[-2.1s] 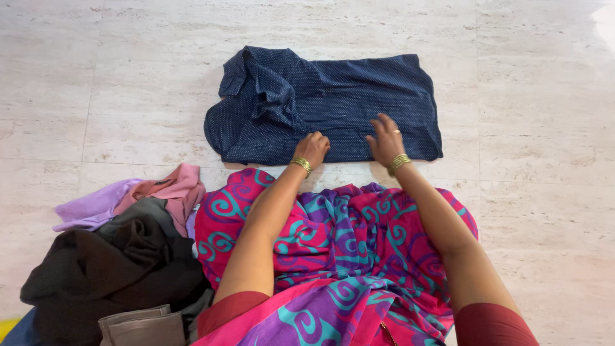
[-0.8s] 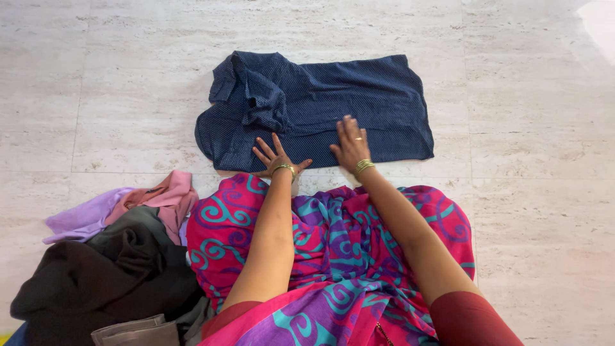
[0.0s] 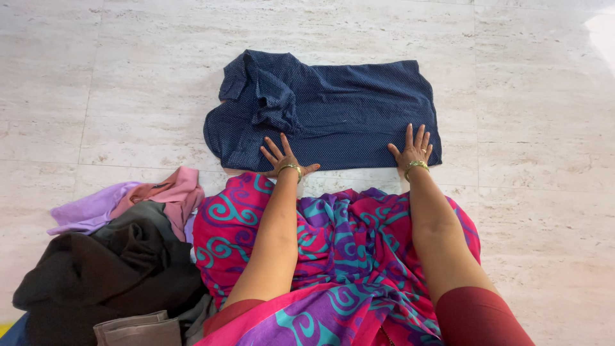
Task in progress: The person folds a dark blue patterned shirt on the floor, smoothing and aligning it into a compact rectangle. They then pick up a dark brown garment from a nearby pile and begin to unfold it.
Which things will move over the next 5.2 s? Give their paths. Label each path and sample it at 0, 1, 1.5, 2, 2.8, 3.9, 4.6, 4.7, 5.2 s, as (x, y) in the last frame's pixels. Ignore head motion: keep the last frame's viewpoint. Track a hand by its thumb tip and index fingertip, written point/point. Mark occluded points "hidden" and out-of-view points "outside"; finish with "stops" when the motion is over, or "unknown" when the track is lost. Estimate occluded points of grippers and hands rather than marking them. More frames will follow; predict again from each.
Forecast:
left hand: (321, 167)/(280, 132) (337, 159)/(332, 136) (315, 151)/(276, 123) (286, 160)/(242, 127) (250, 153)/(217, 154) (223, 135)/(224, 126) (302, 178)/(304, 143) (289, 180)/(285, 136) (280, 164)/(269, 154)
right hand: (388, 144)/(410, 125) (350, 146)/(359, 125) (381, 139)/(403, 121) (404, 150)/(435, 126) (407, 156)/(426, 160) (430, 148)/(436, 141) (353, 183)/(351, 157) (368, 174)/(371, 150) (382, 166)/(391, 146)

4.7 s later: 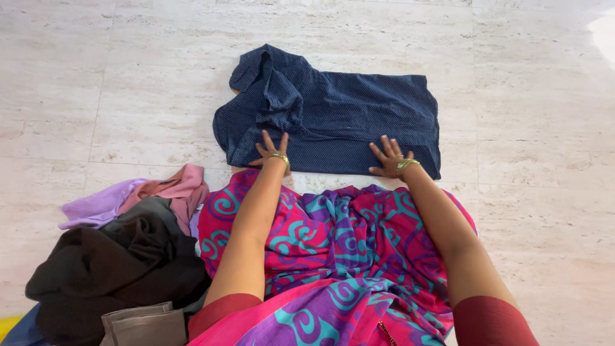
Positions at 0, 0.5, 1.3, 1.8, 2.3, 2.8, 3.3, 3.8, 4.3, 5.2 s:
dark blue dotted shirt: (330, 121) (330, 121) (325, 127) (314, 127) (323, 131) (322, 125) (328, 117) (326, 116) (325, 114) (331, 112)
left hand: (289, 177)/(285, 133) (280, 161)/(269, 152) (230, 84)/(223, 82) (162, 81)/(174, 77) (330, 167)/(333, 150) (268, 118)/(252, 133) (264, 120)/(252, 130) (257, 123)/(256, 132) (263, 124)/(254, 129) (258, 140)/(257, 139)
right hand: (369, 170)/(371, 146) (382, 162)/(391, 142) (374, 160)/(376, 136) (371, 156)/(373, 129) (335, 172)/(333, 139) (374, 148)/(378, 143) (445, 133)/(448, 130) (414, 151)/(433, 144) (416, 151)/(434, 139) (446, 146)/(448, 139)

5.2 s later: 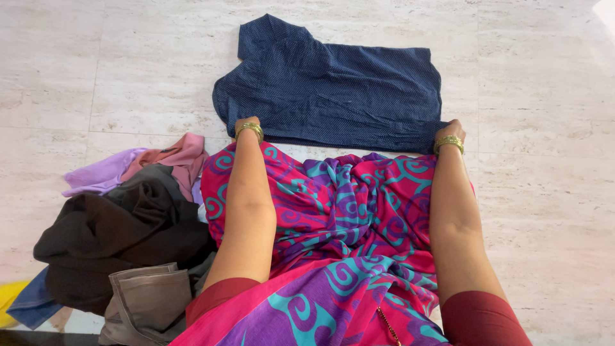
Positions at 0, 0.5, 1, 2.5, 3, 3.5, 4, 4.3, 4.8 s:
dark blue dotted shirt: (329, 93) (329, 91) (328, 93) (322, 100) (322, 100) (322, 100) (318, 115) (323, 116) (324, 118)
left hand: (255, 122)/(255, 122) (260, 115)/(262, 108) (247, 110)/(248, 127) (322, 140)/(285, 105) (307, 143)/(265, 118) (330, 145)/(311, 115) stops
right hand: (446, 130)/(449, 123) (440, 134)/(449, 127) (437, 138)/(446, 133) (339, 139)/(358, 116) (348, 152)/(375, 119) (324, 121)/(327, 98) (389, 69)/(388, 67) (380, 72)/(387, 53) (344, 55)/(350, 52)

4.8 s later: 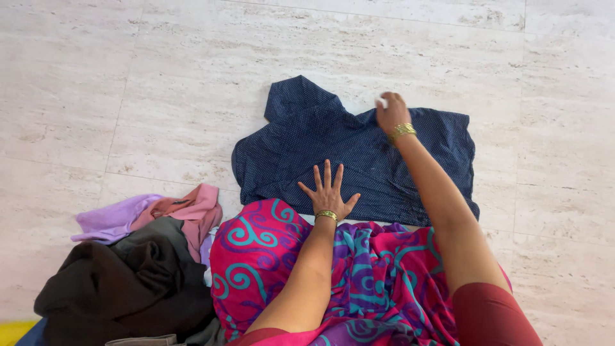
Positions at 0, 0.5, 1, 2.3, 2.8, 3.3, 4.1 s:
left hand: (358, 196)/(341, 165) (358, 197)/(340, 168) (359, 192)/(338, 190) (361, 194)/(342, 162) (359, 194)/(340, 163) (365, 198)/(345, 162) (333, 146)/(310, 118)
right hand: (379, 103)/(384, 99) (335, 164)/(328, 162) (311, 176)/(299, 145) (463, 128)/(481, 109) (458, 120)/(474, 103) (402, 151)/(416, 132) (403, 156)/(411, 137)

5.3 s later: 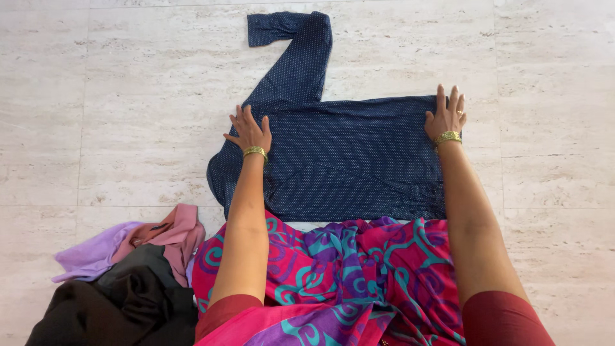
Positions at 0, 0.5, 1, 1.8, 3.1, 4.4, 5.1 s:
dark blue dotted shirt: (334, 158) (336, 163) (339, 171) (338, 168) stops
left hand: (267, 118)/(250, 106) (272, 110)/(258, 111) (260, 171)/(256, 162) (250, 170)/(255, 172) (264, 178)/(264, 137) (276, 175)/(271, 137) (276, 182)/(269, 134)
right hand: (429, 114)/(441, 86) (427, 110)/(426, 106) (428, 155)/(421, 151) (436, 171)/(430, 165) (393, 135)/(411, 118) (307, 161)/(304, 146) (414, 143)/(437, 132)

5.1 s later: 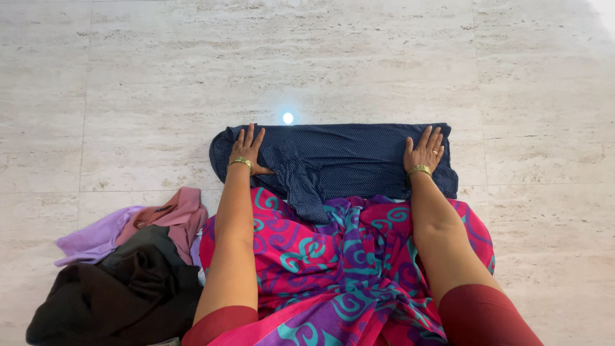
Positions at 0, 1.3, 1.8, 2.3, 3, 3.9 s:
dark blue dotted shirt: (334, 161) (340, 145) (343, 143) (340, 146) (343, 153) (339, 160)
left hand: (272, 177)/(264, 128) (337, 165)/(335, 151) (302, 177)/(302, 158) (274, 155)/(276, 145) (278, 135)/(273, 138) (273, 130)/(263, 130)
right hand: (409, 137)/(432, 126) (342, 163)/(346, 156) (429, 138)/(431, 138) (451, 138)/(449, 136) (459, 130)/(456, 131) (458, 138)/(470, 131)

